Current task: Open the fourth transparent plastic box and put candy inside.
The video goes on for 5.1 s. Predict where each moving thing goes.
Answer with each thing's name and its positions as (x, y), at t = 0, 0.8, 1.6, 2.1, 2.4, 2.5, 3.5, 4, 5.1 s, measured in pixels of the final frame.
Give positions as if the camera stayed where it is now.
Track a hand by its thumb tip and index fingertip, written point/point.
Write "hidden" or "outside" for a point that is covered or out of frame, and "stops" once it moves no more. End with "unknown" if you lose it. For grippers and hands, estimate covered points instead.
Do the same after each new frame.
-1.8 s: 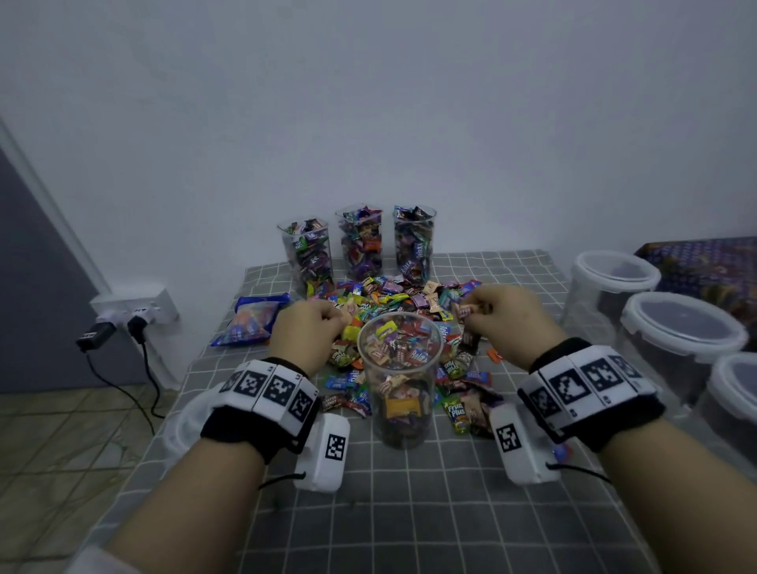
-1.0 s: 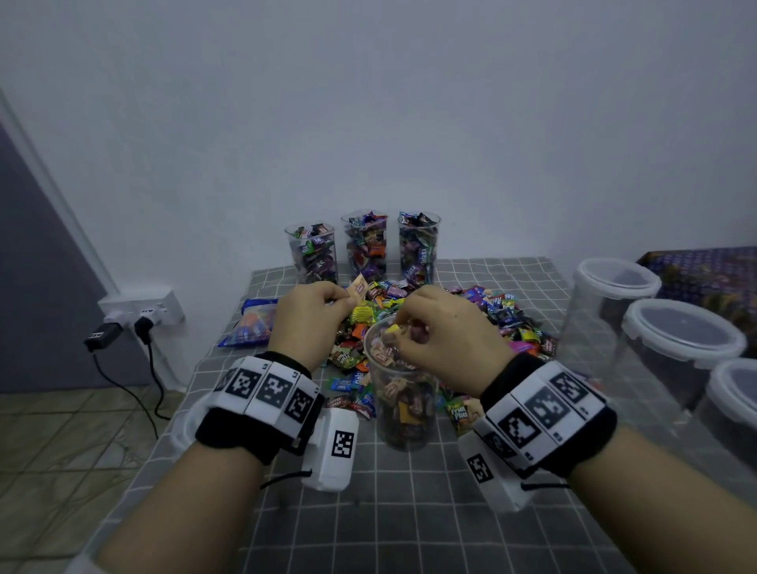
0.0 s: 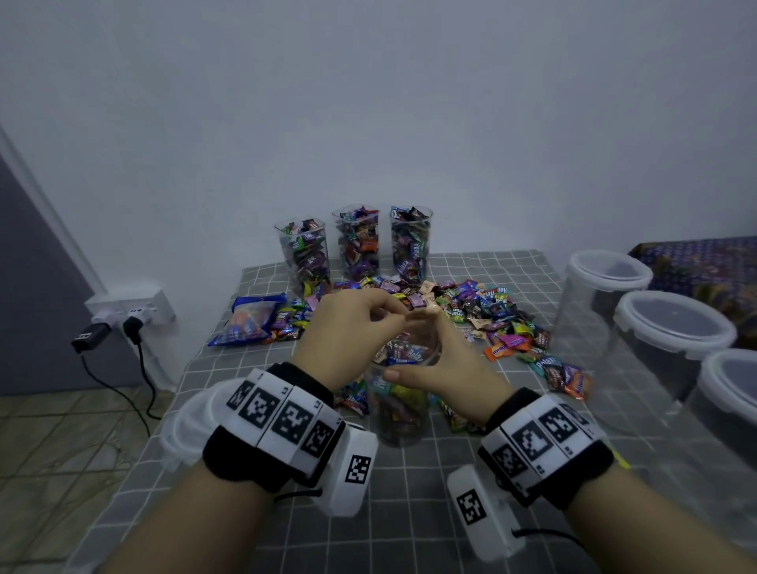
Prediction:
handful of tan and purple candies: hidden hidden hidden hidden hidden hidden (442, 394) (445, 390) (414, 294)
handful of candies with purple wrapper: hidden hidden hidden hidden hidden hidden (358, 393) (357, 387) (337, 309)
left hand: (403, 313)/(411, 317) (431, 368)/(389, 287) (431, 369)/(391, 300) (428, 368)/(390, 300) (426, 367)/(388, 303) (424, 367)/(389, 301) (365, 402)/(361, 375) (345, 375)/(340, 381) (340, 321)/(335, 318)
right hand: (376, 375)/(399, 316) (521, 368)/(530, 366) (477, 384)/(487, 398) (515, 438)/(535, 440) (458, 391)/(461, 394) (458, 368)/(462, 374) (445, 403)/(428, 376) (451, 386)/(447, 382) (399, 300)/(395, 295)

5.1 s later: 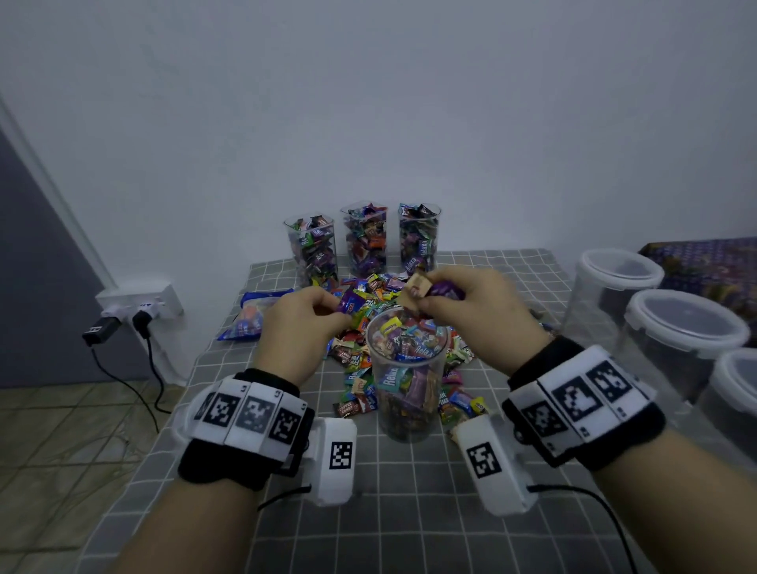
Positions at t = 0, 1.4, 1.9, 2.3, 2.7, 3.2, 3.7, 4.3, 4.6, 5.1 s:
clear plastic container: (408, 375) (415, 386) stops
handful of candies with yellow-green wrapper: hidden (466, 424) (466, 424) (456, 412) (455, 408) (457, 396) (475, 360) (416, 334) hidden hidden
handful of candies with brown wrapper: hidden hidden hidden (371, 398) (372, 393) (362, 383) (351, 353) (348, 317) (355, 316) (403, 333)
left hand: (351, 317)/(346, 313) (369, 304)/(377, 296) (377, 407)/(382, 361) (372, 411)/(380, 384) (366, 396)/(374, 388) (356, 393)/(364, 390) (358, 367)/(365, 361) (360, 328)/(372, 323) (368, 327)/(381, 323) (410, 339)/(423, 331)
right hand: (411, 296)/(407, 291) (399, 387)/(429, 319) (472, 431)/(465, 351) (448, 447)/(432, 373) (450, 416)/(432, 394) (462, 395)/(450, 386) (471, 349)/(469, 349) (418, 323)/(410, 317) (409, 350)/(418, 283) (407, 390)/(423, 315)

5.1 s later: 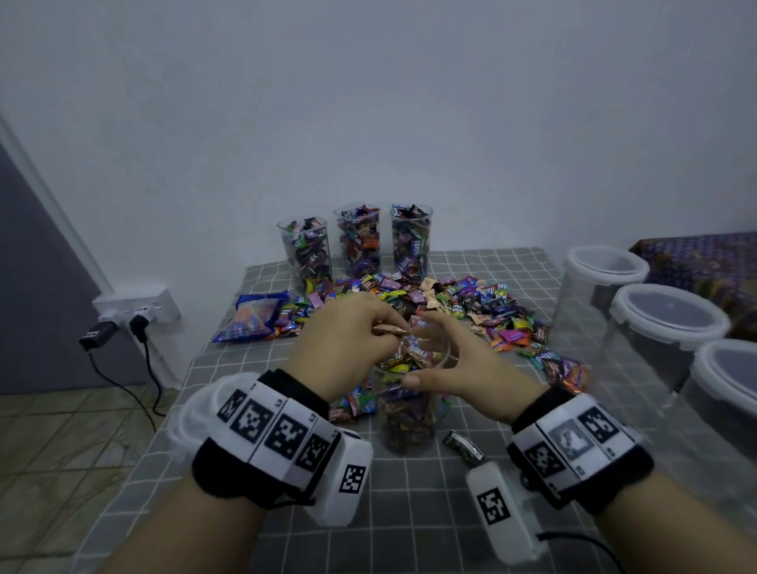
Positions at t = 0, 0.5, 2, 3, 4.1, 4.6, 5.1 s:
handful of mixed candies: hidden hidden (464, 361) hidden (438, 304) (390, 336) hidden
handful of candies with blue wrapper: hidden hidden hidden hidden (362, 304) (358, 296) (370, 285)
left hand: (398, 335)/(411, 328) (379, 311)/(387, 306) (373, 377)/(357, 347) (374, 376)/(366, 368) (366, 311)/(362, 321) (363, 304)/(367, 304) (375, 295)/(377, 284)
right hand: (395, 385)/(412, 313) (451, 321)/(474, 301) (444, 345)/(452, 346) (421, 372)/(416, 363) (441, 295)/(428, 298) (404, 330)/(384, 334) (387, 381)/(408, 302)

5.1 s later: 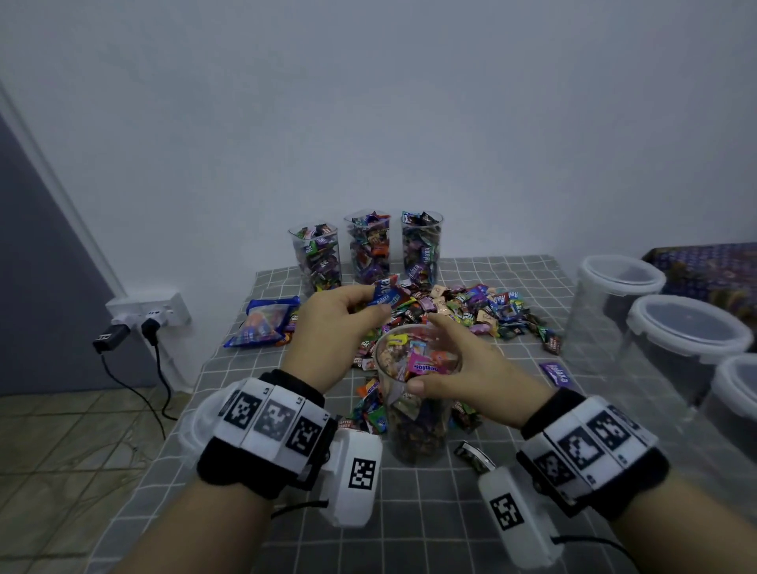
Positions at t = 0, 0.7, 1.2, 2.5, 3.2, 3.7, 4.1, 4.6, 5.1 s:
handful of candies with blue wrapper: (383, 293) (412, 331) hidden hidden hidden hidden hidden hidden hidden
handful of candies with pink wrapper: hidden hidden hidden (462, 402) (461, 400) (474, 327) (433, 313) (411, 358) (411, 358)
handful of orange and black candies: hidden hidden hidden (378, 405) (368, 387) (356, 350) (352, 335) (350, 334) (400, 303)
left hand: (389, 303)/(391, 292) (420, 329)/(433, 304) (409, 303)/(416, 265) (370, 394)/(368, 397) (363, 389)/(373, 383) (361, 359)/(367, 349) (359, 344)/(368, 333) (357, 341)/(368, 334) (418, 311)/(427, 298)
right hand: (401, 391)/(421, 311) (407, 389)/(422, 315) (415, 376)/(416, 326) (463, 405)/(443, 387) (468, 396)/(457, 394) (480, 336)/(493, 340) (442, 325)/(456, 325) (411, 345)/(423, 321) (410, 412)/(420, 341)

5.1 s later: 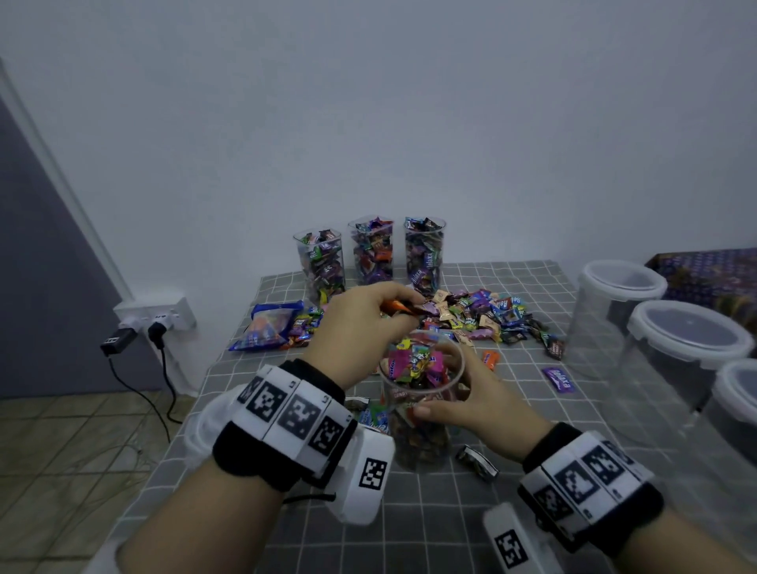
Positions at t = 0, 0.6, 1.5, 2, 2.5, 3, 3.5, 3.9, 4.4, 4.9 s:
handful of orange and black candies: (402, 308) (437, 361) (428, 359) (428, 359) (428, 359) (428, 359) (428, 359) hidden hidden hidden
handful of teal and orange candies: (485, 417) (485, 417) (485, 417) (480, 417) (468, 440) (466, 433) (486, 383) (431, 329) (403, 363) (404, 366)
handful of green and blue candies: (374, 415) (374, 415) (374, 415) (372, 425) (377, 432) (377, 424) (359, 394) (352, 328) (359, 313) (432, 371)
left hand: (419, 316)/(429, 303) (433, 347)/(450, 350) (374, 383)/(378, 374) (379, 420)/(396, 401) (373, 448)/(389, 420) (370, 425)/(377, 419) (363, 395)/(358, 391) (367, 325)/(360, 321) (374, 313)/(373, 311) (441, 327)/(440, 322)
right hand: (411, 415)/(421, 345) (413, 415)/(423, 346) (489, 371)/(494, 345) (478, 396)/(458, 380) (470, 459)/(452, 418) (473, 444)/(466, 442) (485, 383)/(486, 393) (420, 331)/(415, 329) (407, 357)/(413, 308) (408, 415)/(426, 330)

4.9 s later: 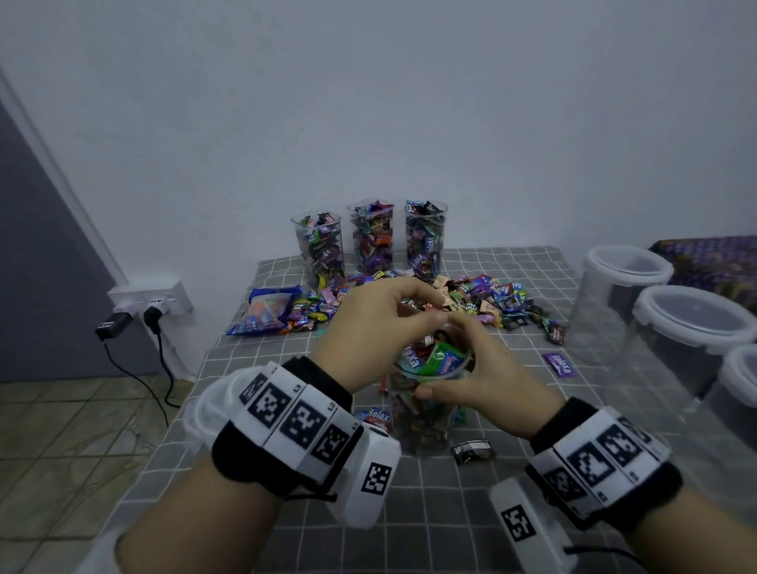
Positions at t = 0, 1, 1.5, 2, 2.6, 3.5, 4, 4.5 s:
candies with black and silver wrapper: (472, 452) (472, 452) (461, 445) (459, 441) (461, 434) (496, 310) (437, 331) hidden
handful of red and blue candies: (375, 419) (375, 419) (375, 427) (365, 435) (357, 441) (347, 380) (358, 339) (411, 314)
left hand: (445, 310)/(445, 305) (359, 347)/(369, 316) (366, 437)/(391, 408) (359, 425)/(371, 423) (356, 426)/(362, 425) (353, 365)/(355, 367) (356, 328)/(363, 329) (404, 310)/(420, 311)
right hand: (412, 399)/(429, 314) (465, 441)/(445, 362) (457, 449)/(431, 387) (456, 455)/(433, 390) (456, 444)/(440, 400) (480, 315)/(469, 305) (411, 325)/(406, 307) (417, 402)/(426, 326)

